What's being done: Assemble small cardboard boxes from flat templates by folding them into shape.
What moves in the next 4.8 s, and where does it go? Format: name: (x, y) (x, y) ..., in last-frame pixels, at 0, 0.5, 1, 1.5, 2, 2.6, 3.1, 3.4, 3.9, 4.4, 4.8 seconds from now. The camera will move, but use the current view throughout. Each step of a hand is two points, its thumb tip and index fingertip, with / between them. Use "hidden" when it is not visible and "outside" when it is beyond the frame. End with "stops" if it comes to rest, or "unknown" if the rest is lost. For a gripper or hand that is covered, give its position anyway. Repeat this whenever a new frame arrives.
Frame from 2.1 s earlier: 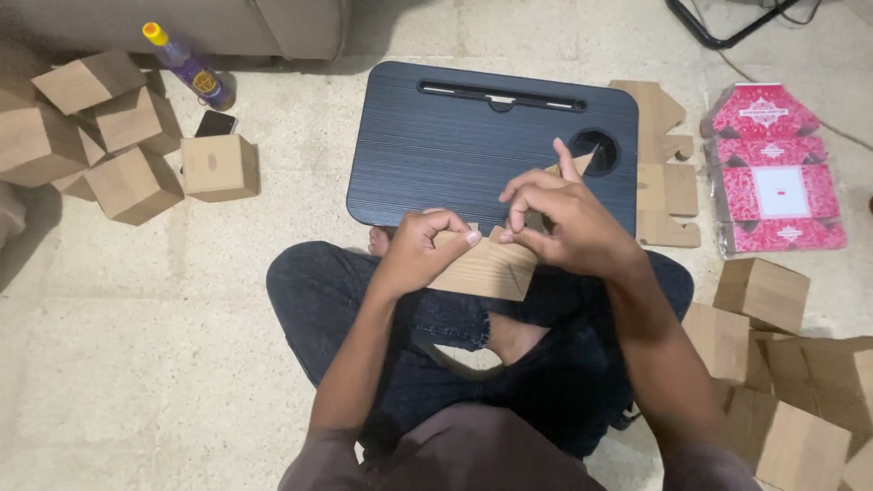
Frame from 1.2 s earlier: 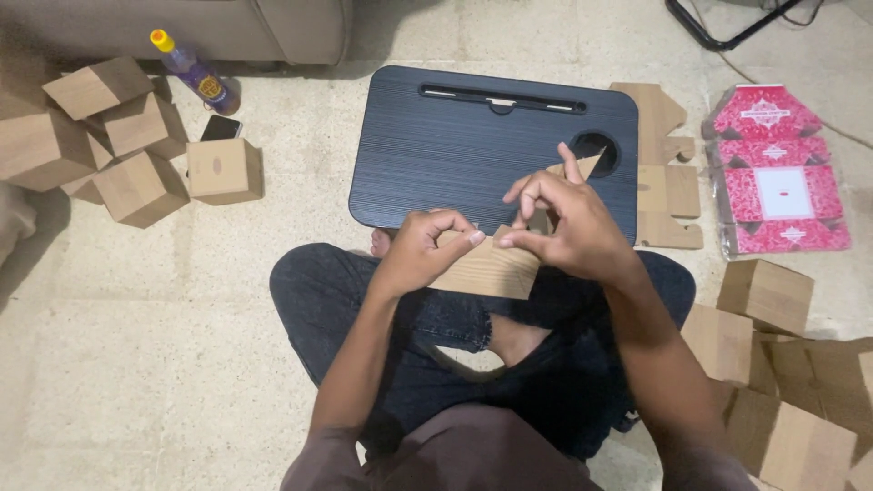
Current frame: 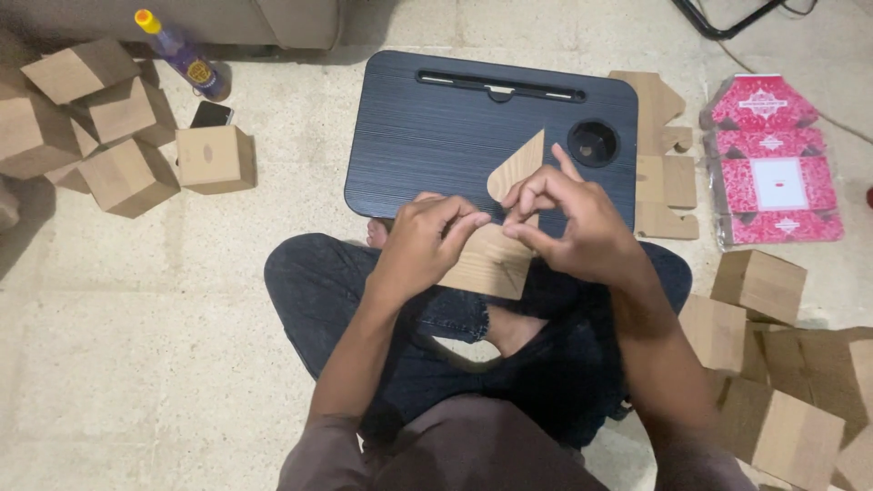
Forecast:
brown wood-grain cardboard box: (491, 256) (494, 254) (491, 246) (501, 242) (508, 218) (525, 200) (485, 232) (474, 250) (485, 223) (508, 204) (521, 204)
left hand: (485, 217)/(480, 226) (474, 217)/(473, 226) (464, 214)/(462, 221) (476, 212)/(476, 218) (493, 204)/(494, 170) (346, 251)/(355, 157) (451, 264)/(430, 248) (470, 259)/(456, 251) (465, 209)/(465, 202) (504, 180)/(503, 184) (520, 179)/(518, 179)
right hand: (508, 233)/(522, 218) (517, 240)/(534, 209) (502, 247)/(508, 201) (514, 228)/(503, 203) (482, 276)/(496, 190) (579, 248)/(594, 165) (525, 296)/(539, 208) (510, 232)/(496, 188) (553, 175)/(536, 192) (564, 165)/(563, 172) (582, 167)/(580, 168)

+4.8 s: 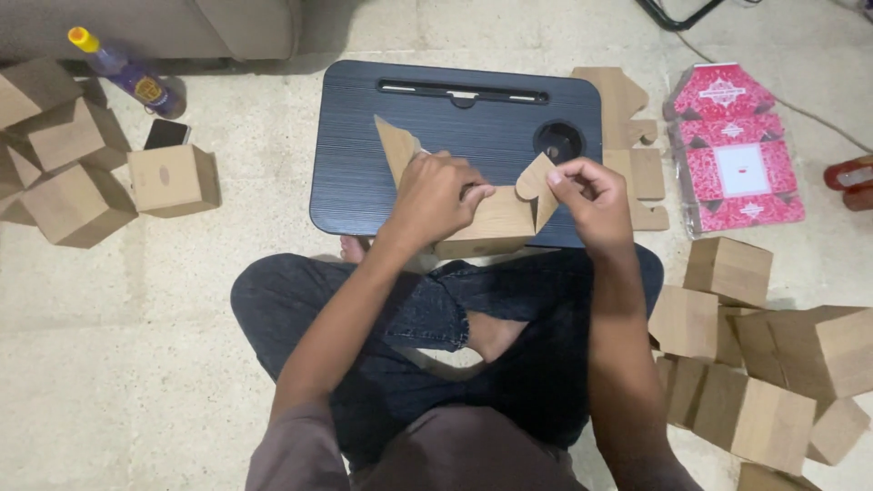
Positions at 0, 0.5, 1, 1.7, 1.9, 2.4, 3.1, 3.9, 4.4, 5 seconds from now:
brown wood-grain cardboard box: (491, 215) (503, 218) (503, 228) (507, 240) (508, 234) (509, 235) (512, 250) (517, 240) (512, 246) (509, 246)
left hand: (489, 191)/(487, 191) (491, 189)/(507, 176) (498, 200)/(512, 168) (500, 223)/(517, 169) (498, 218)/(514, 167) (498, 215)/(514, 169) (506, 223)/(518, 178) (506, 213)/(489, 233) (504, 210)/(489, 231) (476, 219)/(489, 178)
right hand: (550, 174)/(548, 174) (541, 174)/(542, 170) (530, 188)/(529, 191) (528, 207)/(525, 204) (531, 198)/(529, 193) (538, 203)/(538, 212) (523, 213)/(519, 216) (539, 203)/(534, 205) (520, 216)/(516, 213) (540, 235)/(529, 221)

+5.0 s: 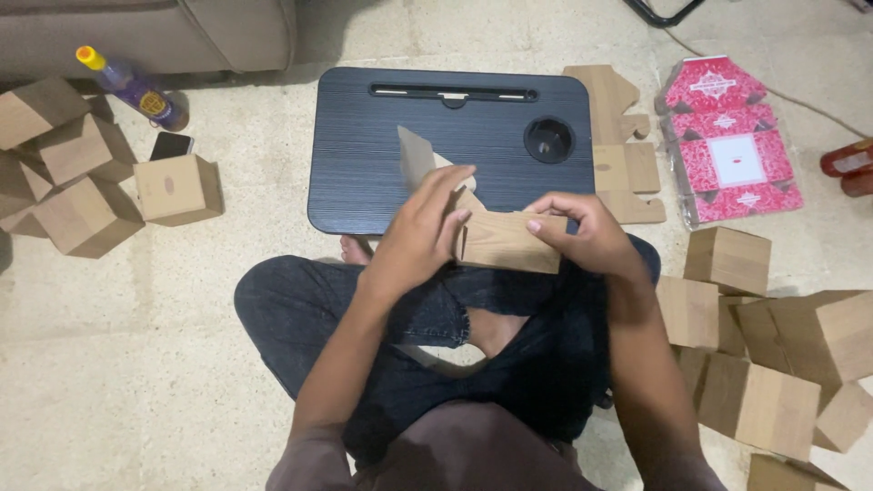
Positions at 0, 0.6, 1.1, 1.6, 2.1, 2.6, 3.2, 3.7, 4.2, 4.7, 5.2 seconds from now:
brown wood-grain cardboard box: (499, 236) (493, 244) (489, 245) (493, 250) (497, 251) (495, 249) (496, 252) (505, 241) (491, 157) (481, 170) (479, 181)
left hand: (465, 210)/(475, 169) (463, 218)/(461, 197) (480, 213)/(481, 208) (496, 215)/(502, 212) (486, 218)/(504, 218) (476, 247)/(482, 198) (490, 230)/(494, 235) (487, 259)/(534, 188) (437, 189)/(412, 156) (431, 166)/(423, 164) (441, 193)/(433, 181)
right hand: (530, 225)/(519, 211) (514, 230)/(507, 225) (499, 229)/(496, 236) (496, 227)/(490, 232) (507, 238)/(508, 204) (508, 245)/(506, 211) (505, 238)/(507, 215) (510, 227)/(519, 206) (445, 196)/(440, 178) (532, 158)/(532, 156) (522, 171)/(514, 177)

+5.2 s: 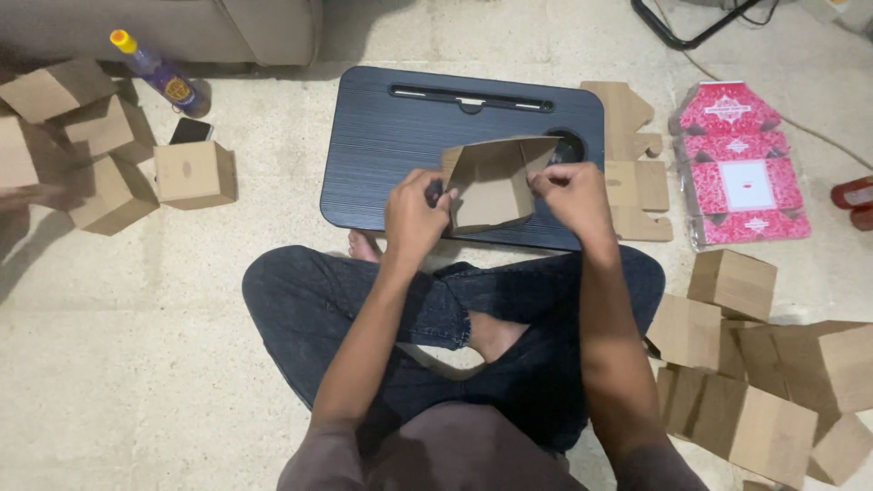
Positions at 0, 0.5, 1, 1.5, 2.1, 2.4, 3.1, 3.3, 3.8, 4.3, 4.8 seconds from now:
brown wood-grain cardboard box: (491, 185) (490, 186) (485, 186) (487, 219) (483, 313) (483, 335) (468, 328) (474, 331) (466, 362) (473, 187) (489, 177)
left hand: (453, 195)/(446, 183) (452, 196)/(442, 180) (445, 189)/(435, 172) (466, 138)/(450, 158) (442, 210)/(449, 197) (440, 223)/(447, 210) (478, 256)/(478, 251) (484, 262)/(484, 257) (449, 251)/(480, 187) (440, 135)/(423, 87) (443, 209)/(443, 153)
right hand: (534, 179)/(526, 184) (533, 186)/(531, 190) (535, 189)/(532, 191) (546, 143)/(559, 167) (530, 213)/(522, 190) (528, 227)/(518, 212) (507, 280)/(493, 253) (482, 254)/(484, 252) (530, 265)/(505, 211) (530, 163)/(538, 168) (560, 171)/(552, 197)

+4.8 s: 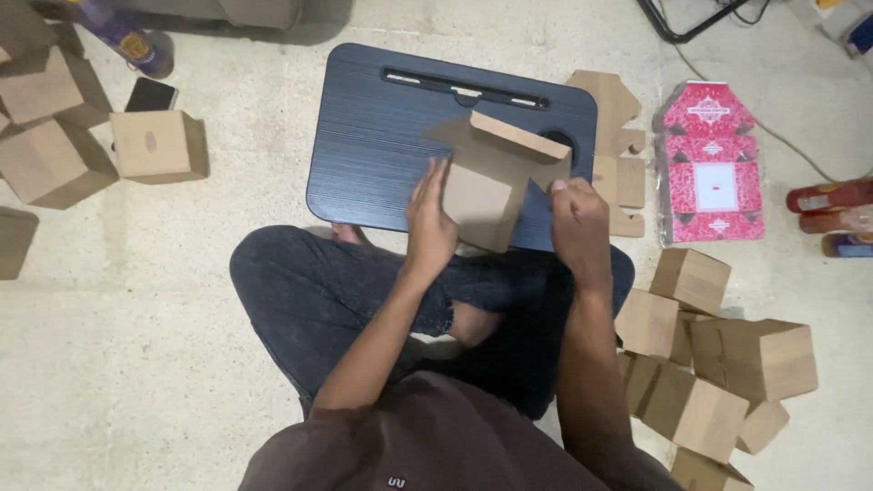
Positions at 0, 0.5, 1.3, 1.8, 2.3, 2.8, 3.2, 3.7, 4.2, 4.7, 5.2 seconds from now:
brown wood-grain cardboard box: (491, 184) (498, 201) (496, 202) (486, 199) (481, 196) (481, 197) (480, 187) (479, 183) (484, 173) (474, 177) (481, 172)
left hand: (442, 212)/(446, 157) (458, 233)/(461, 191) (432, 201)/(388, 168) (425, 178)/(427, 170) (430, 181)/(432, 178) (430, 203)/(432, 201) (429, 193)/(428, 189) (437, 194)/(431, 181) (459, 217)/(462, 183) (443, 220)/(453, 202) (438, 199)/(413, 166)
right hand: (561, 185)/(550, 208) (549, 225)/(539, 234) (554, 226)/(556, 242) (526, 223)/(537, 241) (520, 221)/(529, 238) (510, 222)/(527, 242) (503, 219)/(528, 175) (502, 222)/(519, 168) (504, 232)/(507, 175) (482, 225)/(478, 206) (508, 210)/(551, 174)

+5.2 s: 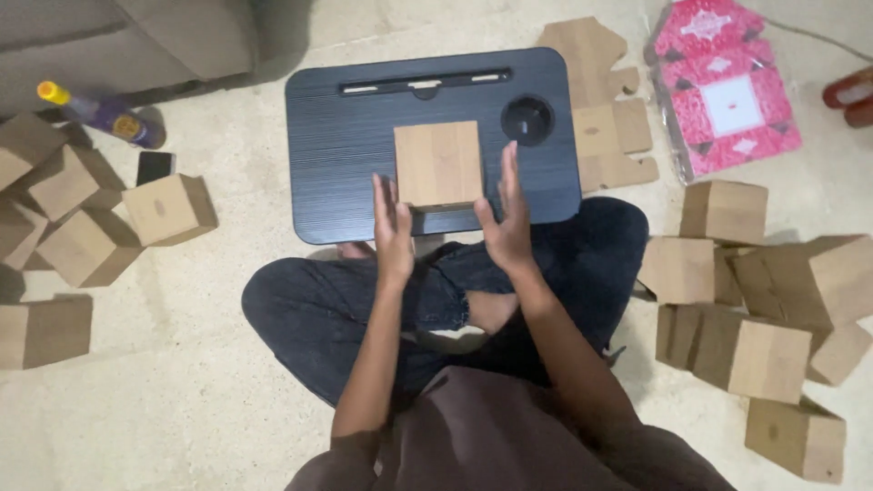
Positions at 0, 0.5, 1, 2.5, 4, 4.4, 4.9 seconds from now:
brown wood-grain cardboard box: (438, 165) (590, 259) (781, 348) (709, 277) stops
flat brown cardboard box template: (597, 109) (597, 109) (597, 109) (589, 102) (691, 98) (727, 144) (441, 141)
left hand: (404, 203)/(377, 176) (580, 316)/(536, 256) (767, 403)/(765, 293) (514, 308)/(524, 293) (669, 192)/(676, 150) (664, 283)/(755, 225) (427, 274)/(418, 207)
right hand: (475, 195)/(510, 147) (620, 279)/(646, 252) (840, 373)/outside (600, 189)/(584, 150) (725, 146)/(707, 129) (766, 166)/(797, 100) (486, 176)/(494, 129)

